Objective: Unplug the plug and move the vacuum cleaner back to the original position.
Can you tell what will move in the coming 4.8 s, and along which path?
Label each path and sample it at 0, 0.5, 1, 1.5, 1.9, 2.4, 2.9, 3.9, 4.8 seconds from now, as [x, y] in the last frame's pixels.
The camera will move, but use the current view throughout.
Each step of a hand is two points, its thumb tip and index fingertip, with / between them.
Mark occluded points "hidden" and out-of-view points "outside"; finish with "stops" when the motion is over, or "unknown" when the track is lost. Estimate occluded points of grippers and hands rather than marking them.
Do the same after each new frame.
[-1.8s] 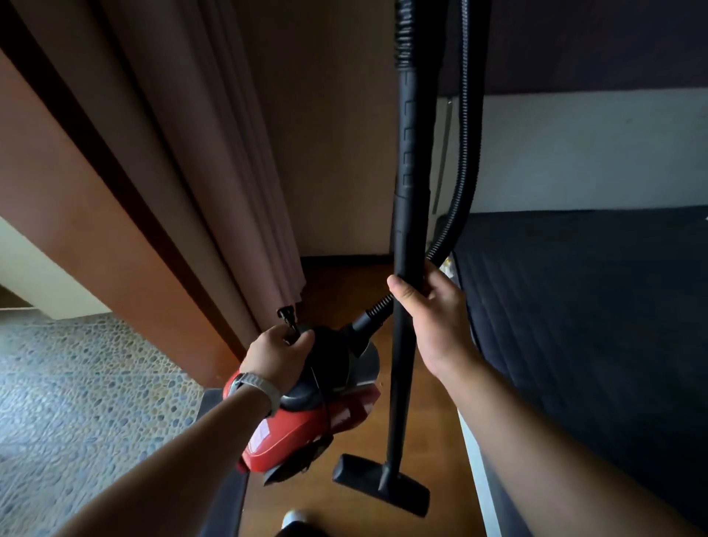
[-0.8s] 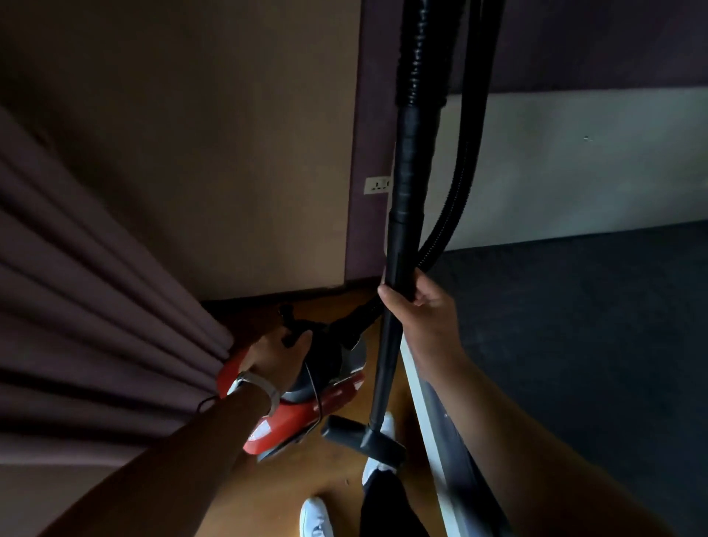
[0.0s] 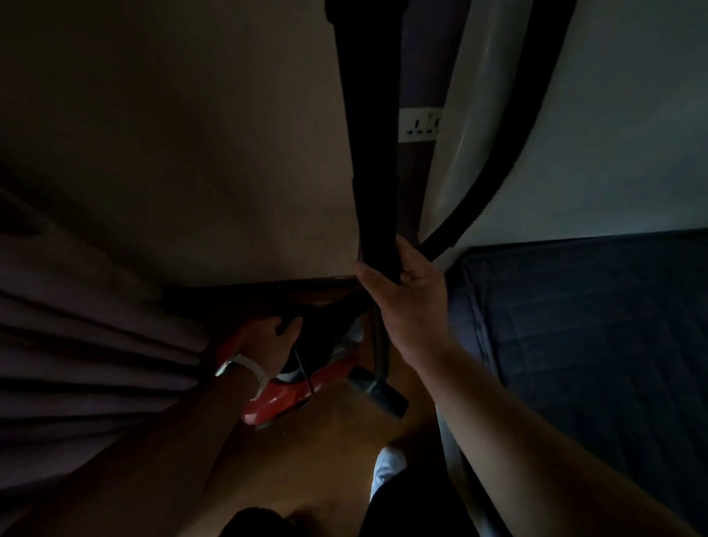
red canister vacuum cleaner: [297, 368] [297, 356] [293, 364] [294, 362] [288, 370] [308, 376] [305, 376] [286, 380] [286, 380]
black vacuum wand with floor nozzle: [381, 244] [376, 239] [410, 216] [424, 230] [437, 230] [437, 233] [379, 322] stops
black power cord with plug: [303, 371] [309, 350] [294, 326] [288, 326] [286, 341] [305, 347] [318, 391] [278, 397] [249, 399]
left hand: [299, 319]/[293, 335] [310, 318]/[303, 335] [302, 325]/[298, 332] [295, 324]/[294, 330] [292, 338]/[290, 348] [312, 345]/[308, 345] [308, 349]/[303, 345] [238, 349]/[239, 356] [243, 374]/[242, 382]
right hand: [356, 262]/[360, 242] [346, 273]/[348, 263] [375, 241]/[380, 230] [384, 256]/[392, 242] [394, 252]/[405, 239] [397, 258]/[405, 247] [394, 311]/[407, 302] [263, 376]/[272, 380] [251, 362]/[256, 359]

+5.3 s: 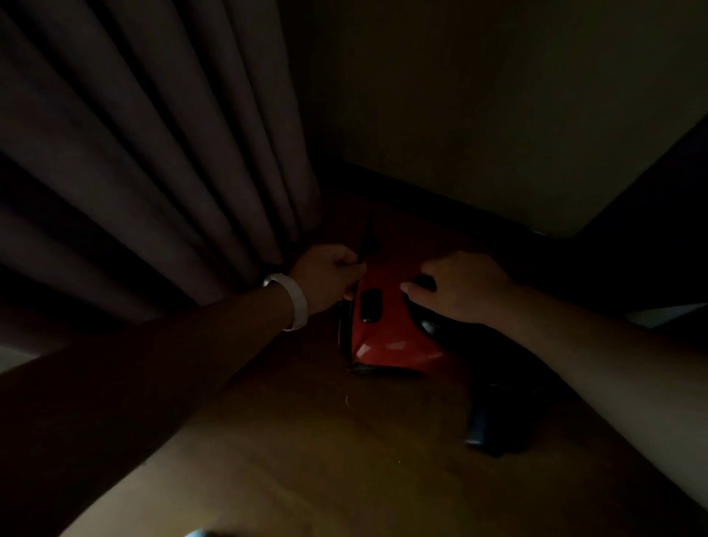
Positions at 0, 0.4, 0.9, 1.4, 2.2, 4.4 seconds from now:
red canister vacuum cleaner: [405, 317] [419, 348] [438, 363] [433, 365] [431, 364] [444, 323]
black power cord with plug: [352, 293] [349, 322] [354, 342] [343, 424] [322, 422] [346, 495]
left hand: [363, 265]/[360, 268] [357, 297]/[355, 304] [356, 313]/[354, 315] [364, 394]/[373, 342] [328, 370]/[340, 354] [361, 397]/[362, 403]
right hand: [398, 284]/[420, 288] [416, 325]/[455, 324] [439, 349]/[482, 344] [441, 351]/[472, 343] [432, 356]/[463, 341] [448, 297]/[490, 290]

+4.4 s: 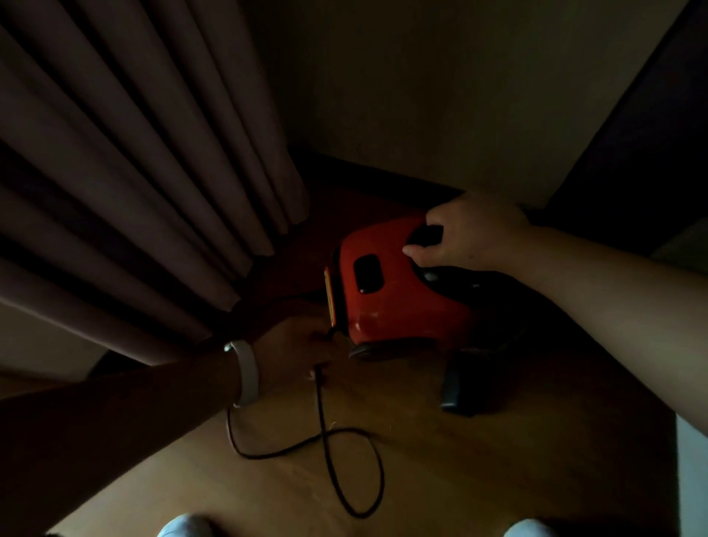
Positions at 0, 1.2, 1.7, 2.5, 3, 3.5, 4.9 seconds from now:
red canister vacuum cleaner: [412, 282] [398, 275] [406, 279] [411, 281] [400, 274] [403, 283] [416, 278]
black power cord with plug: [325, 434] [268, 370] [267, 375] [272, 349] [281, 375] [309, 403] hidden
left hand: [337, 351]/[337, 354] [311, 303]/[312, 301] [355, 368]/[355, 363] [326, 247]/[319, 257] [311, 277]/[312, 275] [332, 336]/[334, 342] unknown

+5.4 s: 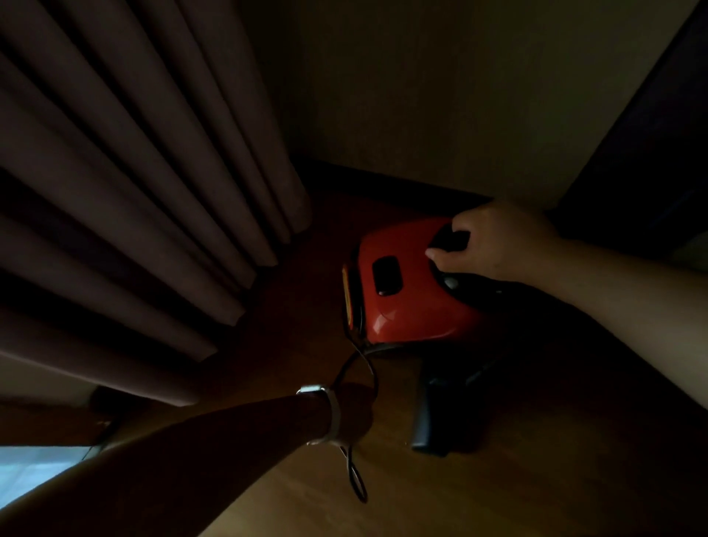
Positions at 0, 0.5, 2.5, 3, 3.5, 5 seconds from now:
red canister vacuum cleaner: [429, 281] [433, 283] [427, 290] [429, 277] [430, 273] [424, 268]
black power cord with plug: hidden [357, 402] [333, 383] [350, 390] [371, 399] [366, 347]
right hand: [428, 256]/[472, 251] [432, 253]/[472, 253] [432, 263]/[466, 258] [429, 245]/[470, 245] [429, 233]/[468, 236] [427, 241]/[462, 237]

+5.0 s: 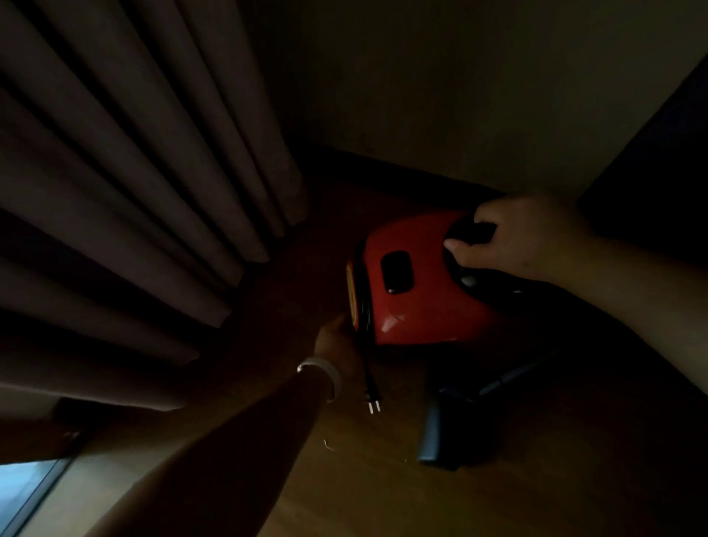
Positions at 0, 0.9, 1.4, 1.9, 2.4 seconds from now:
red canister vacuum cleaner: [438, 279] [419, 261] [425, 252] [420, 252] [419, 254]
black power cord with plug: [365, 360] [365, 311] [366, 295] [362, 286] [362, 286]
left hand: [358, 335]/[366, 326] [380, 331]/[379, 332] [383, 315]/[374, 311] [366, 343]/[370, 345] [354, 323]/[351, 310]
right hand: [445, 248]/[484, 244] [417, 250]/[458, 238] [415, 224]/[451, 220] [407, 211]/[423, 184] [405, 238]/[405, 213]

